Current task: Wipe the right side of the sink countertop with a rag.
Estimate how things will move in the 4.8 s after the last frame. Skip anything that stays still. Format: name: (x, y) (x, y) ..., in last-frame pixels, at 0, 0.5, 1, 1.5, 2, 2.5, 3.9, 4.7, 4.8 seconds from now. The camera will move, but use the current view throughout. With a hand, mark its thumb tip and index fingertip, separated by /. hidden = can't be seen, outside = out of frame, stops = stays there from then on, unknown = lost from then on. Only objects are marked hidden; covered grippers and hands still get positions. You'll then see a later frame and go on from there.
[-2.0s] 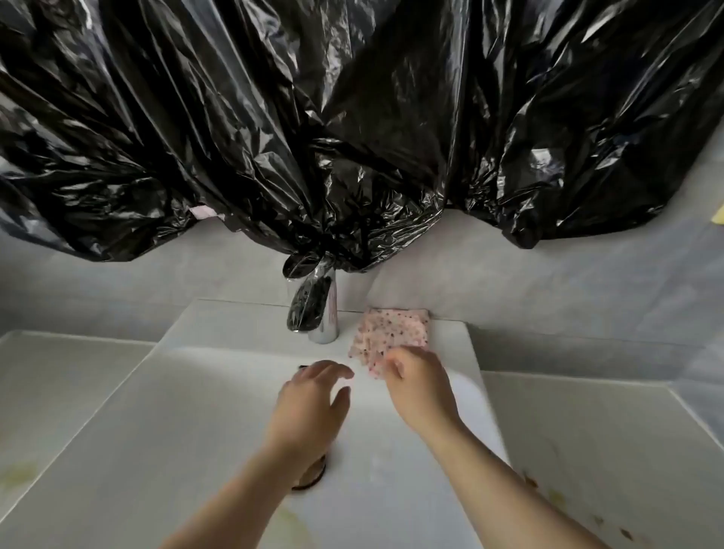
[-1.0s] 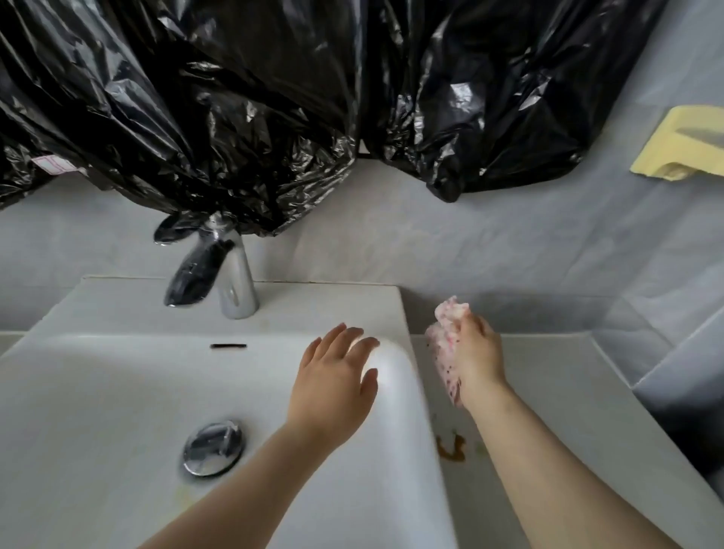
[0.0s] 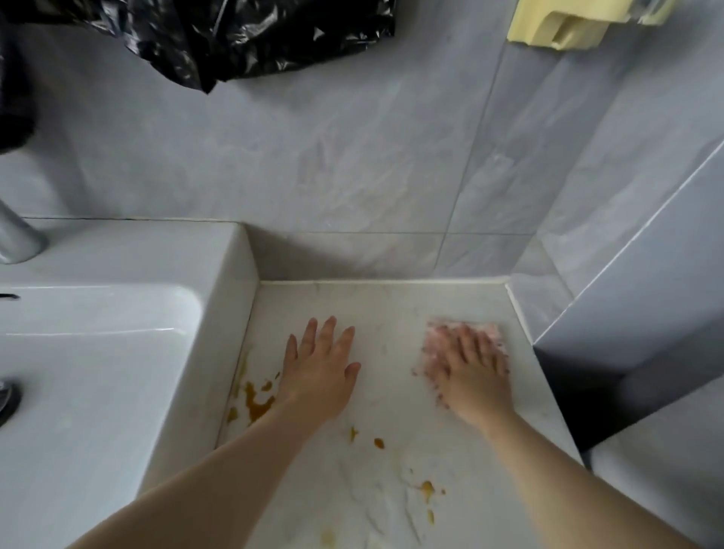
pink speckled rag: (464, 345) (429, 319) (446, 315) (465, 313) (441, 309) (456, 309) (402, 376) (411, 386) (376, 423)
left hand: (354, 352)/(347, 314) (352, 353)/(338, 311) (345, 346)/(338, 309) (343, 348)/(332, 309) (326, 347)/(314, 309) (327, 346)/(316, 310) (321, 441)/(298, 382) (329, 506)/(304, 413) (323, 508)/(302, 413)
right hand: (435, 349)/(443, 319) (417, 326)/(416, 310) (424, 328)/(420, 302) (449, 319)/(449, 295) (420, 323)/(416, 295) (439, 310)/(443, 294) (373, 410)/(371, 372) (385, 436)/(383, 411) (373, 468)/(366, 440)

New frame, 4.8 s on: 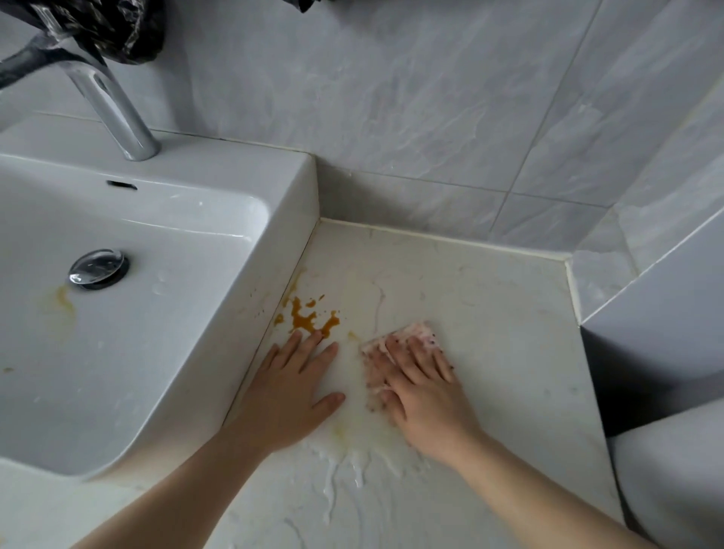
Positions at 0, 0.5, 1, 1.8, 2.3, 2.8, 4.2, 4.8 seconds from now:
pink speckled rag: (400, 354) (415, 322) (388, 301) (363, 295) (359, 241) (313, 308) (436, 349) (443, 387)
left hand: (340, 398)/(336, 331) (333, 383)/(328, 347) (326, 383)/(319, 344) (319, 402)/(313, 359) (320, 402)/(313, 360) (307, 409)/(293, 379) (350, 377)/(333, 367) (350, 399)/(353, 339)
right hand: (390, 392)/(388, 372) (400, 333)/(399, 314) (369, 318)/(367, 294) (340, 315)/(337, 287) (337, 247)/(343, 226) (292, 314)/(280, 294) (432, 366)/(424, 343) (449, 413)/(431, 382)

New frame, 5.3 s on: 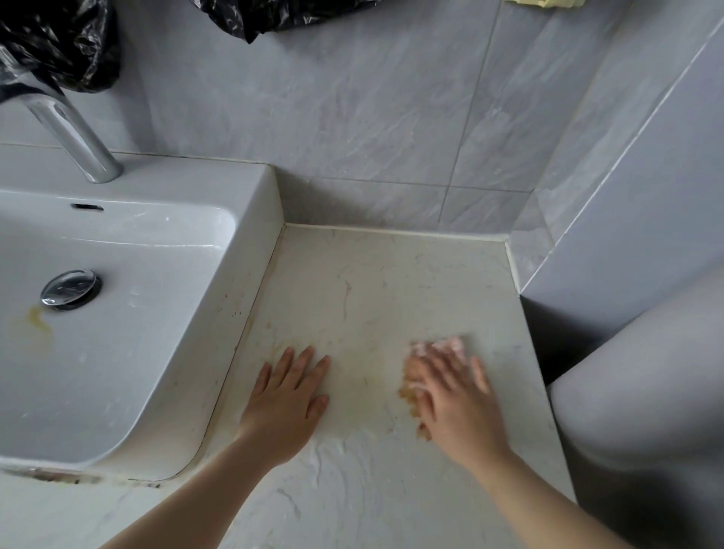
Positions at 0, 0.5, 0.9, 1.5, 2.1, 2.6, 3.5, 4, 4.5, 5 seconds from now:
pink speckled rag: (432, 367) (488, 366) (488, 372) (395, 405) (400, 354) (365, 330) (303, 376) (357, 417) (360, 465) (384, 499)
left hand: (321, 394)/(323, 341) (324, 403)/(321, 347) (321, 408)/(323, 351) (285, 435)/(287, 405) (275, 446)/(268, 409) (269, 443)/(267, 417) (259, 457)/(257, 428) (263, 464)/(257, 430) (258, 492)/(258, 452) (256, 505)/(258, 464)
right hand: (439, 382)/(443, 354) (470, 382)/(474, 362) (464, 379)/(466, 366) (378, 430)/(378, 398) (386, 375)/(387, 348) (343, 355)/(343, 330) (300, 414)/(286, 390) (341, 456)/(328, 427) (331, 490)/(339, 453) (374, 535)/(382, 481)

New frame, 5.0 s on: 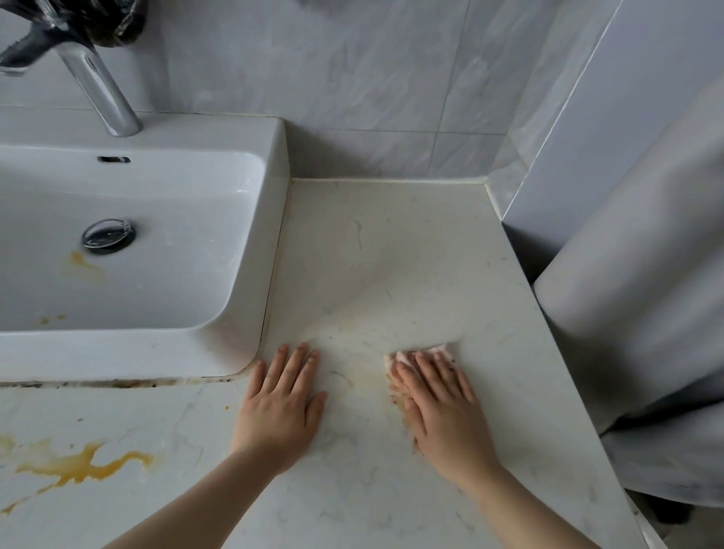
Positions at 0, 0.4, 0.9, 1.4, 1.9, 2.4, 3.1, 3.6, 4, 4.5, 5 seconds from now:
pink speckled rag: (419, 367) (414, 372) (349, 303) (362, 313) (414, 352) (420, 380) (432, 417) (493, 425) (491, 413) (388, 368) (339, 370)
left hand: (318, 381)/(306, 364) (309, 390)/(299, 370) (263, 413)/(246, 386) (255, 411)/(249, 385) (265, 419)/(262, 386) (275, 413)/(270, 389) (290, 437)/(276, 381) (290, 429)/(279, 385) (296, 443)/(284, 386) (245, 450)/(240, 425) (229, 460)/(231, 417)
right hand: (417, 385)/(412, 360) (402, 395)/(400, 366) (335, 322)/(338, 304) (339, 342)/(333, 323) (409, 373)/(403, 354) (406, 408)/(401, 379) (426, 446)/(412, 414) (478, 468)/(466, 423) (458, 444)/(466, 408) (373, 398)/(378, 371) (319, 405)/(317, 376)

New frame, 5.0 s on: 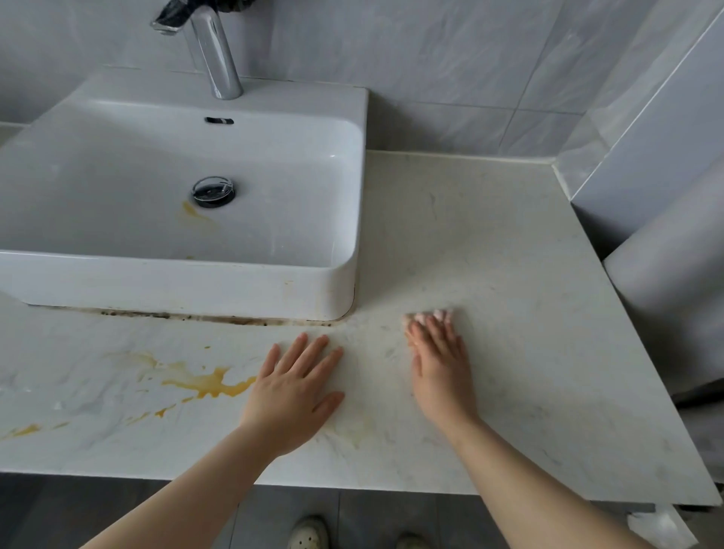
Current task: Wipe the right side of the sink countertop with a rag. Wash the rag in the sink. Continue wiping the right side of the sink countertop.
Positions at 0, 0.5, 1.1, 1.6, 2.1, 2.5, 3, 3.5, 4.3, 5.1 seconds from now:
pink speckled rag: (429, 324) (384, 345) (338, 288) (243, 181) (223, 204) (234, 206) (295, 220) (404, 353) (438, 366) (523, 407)
left hand: (335, 391)/(327, 359) (319, 385)/(321, 345) (311, 261)/(319, 231) (223, 154)/(232, 159) (220, 186)/(218, 192) (235, 173)/(236, 189) (281, 188)/(266, 166) (388, 344)/(387, 320) (373, 379)/(357, 350) (411, 396)/(395, 339)
right hand: (413, 352)/(404, 328) (377, 374)/(369, 345) (347, 285)/(349, 261) (237, 141)/(232, 147) (233, 171)/(224, 196) (233, 165)/(240, 192) (297, 197)/(299, 189) (405, 329)/(426, 329) (413, 371)/(417, 359) (487, 408)/(492, 379)

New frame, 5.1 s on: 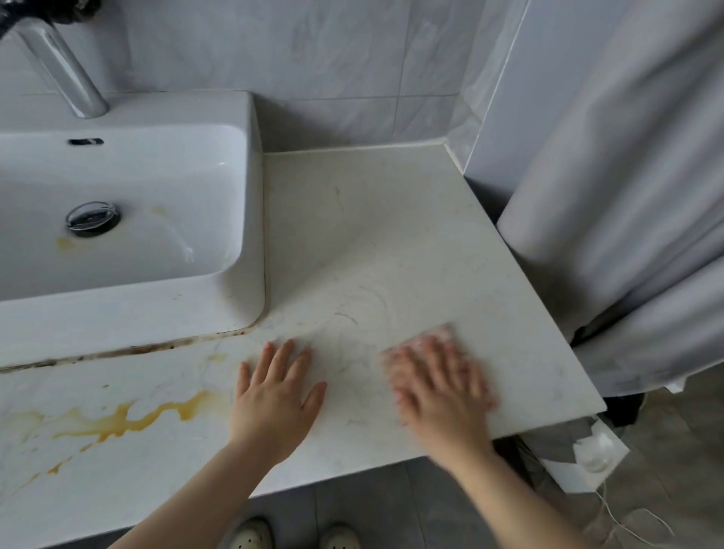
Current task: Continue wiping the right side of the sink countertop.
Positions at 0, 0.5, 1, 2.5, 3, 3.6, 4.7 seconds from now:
pink speckled rag: (436, 368) (431, 369) (402, 339) (348, 388) (344, 379) (317, 363) (214, 367)
left hand: (320, 383)/(308, 332) (300, 382)/(307, 334) (294, 379)/(305, 336) (203, 441)/(183, 369) (181, 454)/(178, 360) (167, 469)/(179, 364) (145, 478)/(154, 364)
right hand: (402, 377)/(409, 349) (390, 381)/(398, 355) (366, 348)/(376, 320) (325, 395)/(338, 360) (310, 387)/(331, 342) (271, 373)/(296, 335) (189, 386)/(197, 345)

